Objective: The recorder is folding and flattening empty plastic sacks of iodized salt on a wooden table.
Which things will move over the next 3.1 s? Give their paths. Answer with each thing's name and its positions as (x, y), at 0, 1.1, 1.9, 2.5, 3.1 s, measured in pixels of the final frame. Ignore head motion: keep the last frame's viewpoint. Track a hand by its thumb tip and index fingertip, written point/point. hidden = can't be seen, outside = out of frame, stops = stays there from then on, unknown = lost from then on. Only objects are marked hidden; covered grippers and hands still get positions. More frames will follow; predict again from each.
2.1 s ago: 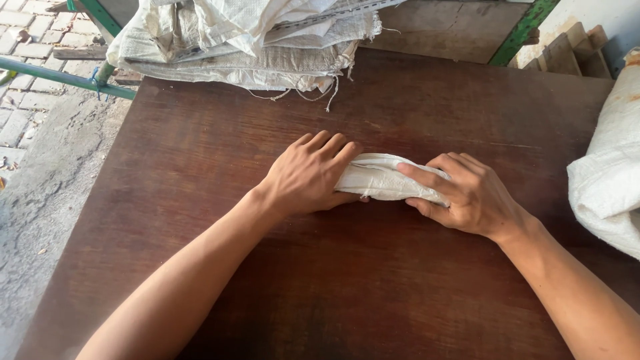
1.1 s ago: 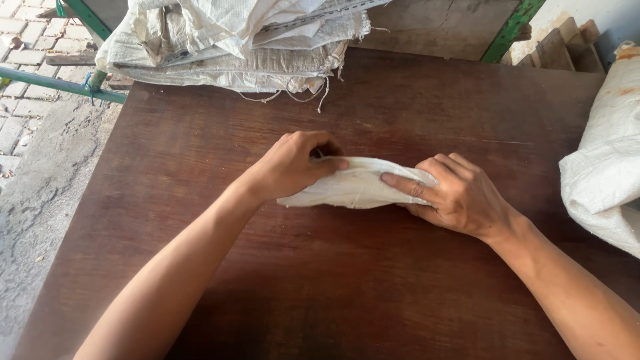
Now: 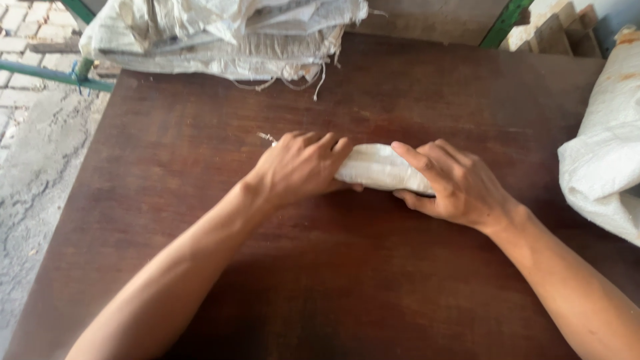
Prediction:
rolled-up white sack: (368, 167) (480, 205) outside hidden hidden
large stuffed rust-stained sack: (606, 145) (606, 145) outside outside outside
left hand: (356, 194)/(336, 147) (455, 218)/(473, 157) outside outside outside
right hand: (397, 195)/(393, 146) (510, 270)/(507, 229) outside outside outside

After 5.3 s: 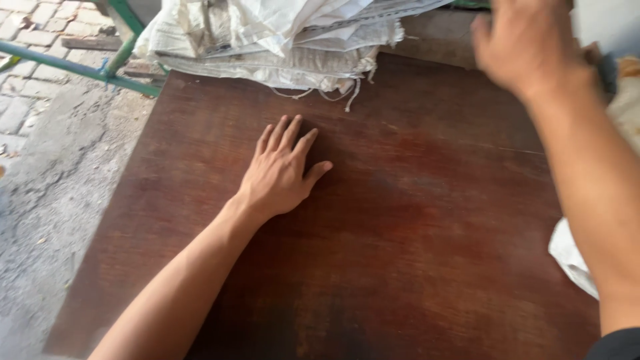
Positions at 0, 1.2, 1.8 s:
white salt sack with gear logo: (320, 18) (413, 62) (421, 59)
left hand: (328, 164)/(310, 125) (329, 163)/(311, 129) (337, 161)/(337, 139)
right hand: (471, 32)/(489, 9) (478, 159)/(484, 129) (389, 165)/(399, 126)

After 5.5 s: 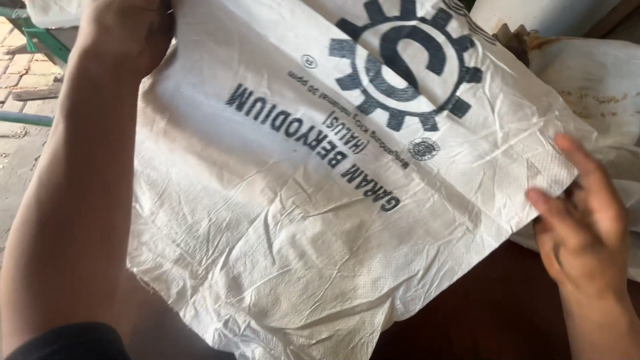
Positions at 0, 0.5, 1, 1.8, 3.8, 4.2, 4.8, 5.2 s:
white salt sack with gear logo: (335, 160) (353, 170) (358, 168) (288, 179) (283, 133) (326, 179) (298, 151) (175, 60)
right hand: (531, 199)/(552, 159) (581, 198)/(630, 150) (537, 222)/(571, 176) (434, 220)/(442, 184) (465, 97)/(462, 69) (478, 94)/(494, 78) (442, 141)/(473, 102) (394, 143)/(395, 78)

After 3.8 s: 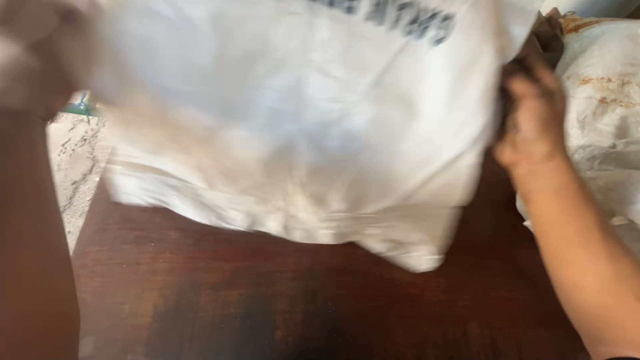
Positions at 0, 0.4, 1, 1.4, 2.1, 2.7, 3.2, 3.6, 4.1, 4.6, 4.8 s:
white salt sack with gear logo: (300, 110) (344, 161) (313, 130) (194, 21) (379, 151) (376, 190) (347, 168) (351, 170) (338, 155) (336, 167) (339, 171)
right hand: (501, 76)/(498, 44) (511, 74)/(529, 57) (468, 124)/(504, 83) (426, 124)/(429, 52) (478, 178)/(501, 116) (452, 278)/(444, 212) (416, 242)/(410, 167) (414, 205)/(416, 154) (414, 236)/(408, 167) (440, 212)/(467, 155) (464, 220)/(466, 180)

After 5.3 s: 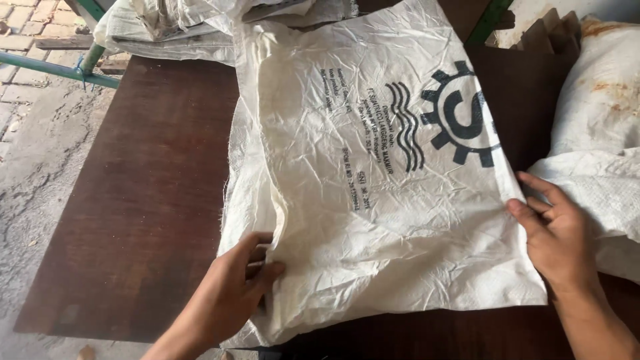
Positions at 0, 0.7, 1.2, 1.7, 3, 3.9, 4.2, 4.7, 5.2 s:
white salt sack with gear logo: (375, 175) (356, 177) (371, 166) (358, 160) (350, 128) (367, 138) (348, 142) (342, 133) (337, 142)
left hand: (282, 260)/(279, 244) (321, 256)/(308, 190) (300, 189)/(310, 150) (295, 316)/(319, 268) (198, 130)/(237, 124) (233, 158)/(238, 171) (231, 154)/(228, 158) (368, 180)/(374, 110) (309, 138)/(298, 93)
right hand: (512, 204)/(521, 175) (435, 271)/(450, 201) (441, 285)/(444, 211) (430, 312)/(414, 243) (494, 153)/(480, 158) (497, 156)/(486, 175) (469, 160)/(484, 159) (413, 173)/(433, 105) (380, 179)/(375, 127)

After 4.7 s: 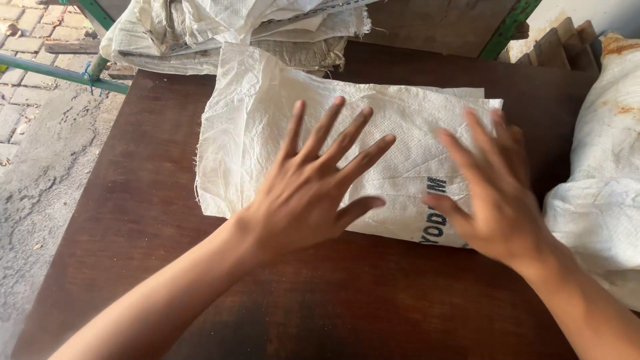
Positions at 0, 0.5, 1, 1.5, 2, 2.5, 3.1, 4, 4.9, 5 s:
white salt sack with gear logo: (355, 155) (347, 158) (352, 168) (341, 228) (425, 175) (448, 134) (428, 115) (428, 120) (402, 153) (410, 160)
left hand: (382, 205)/(390, 133) (318, 155)/(307, 107) (288, 150)/(283, 103) (352, 200)/(341, 145) (377, 163)/(386, 135) (348, 213)/(354, 178) (330, 179)/(330, 163) (341, 233)/(359, 158) (331, 212)/(340, 192) (333, 212)/(342, 186)
right hand: (428, 198)/(452, 129) (391, 198)/(387, 143) (392, 204)/(394, 148) (387, 328)/(380, 277) (450, 285)/(428, 219) (464, 213)/(478, 171) (460, 217)/(461, 206) (466, 235)/(464, 219) (454, 218)/(447, 191) (459, 219)/(459, 191)

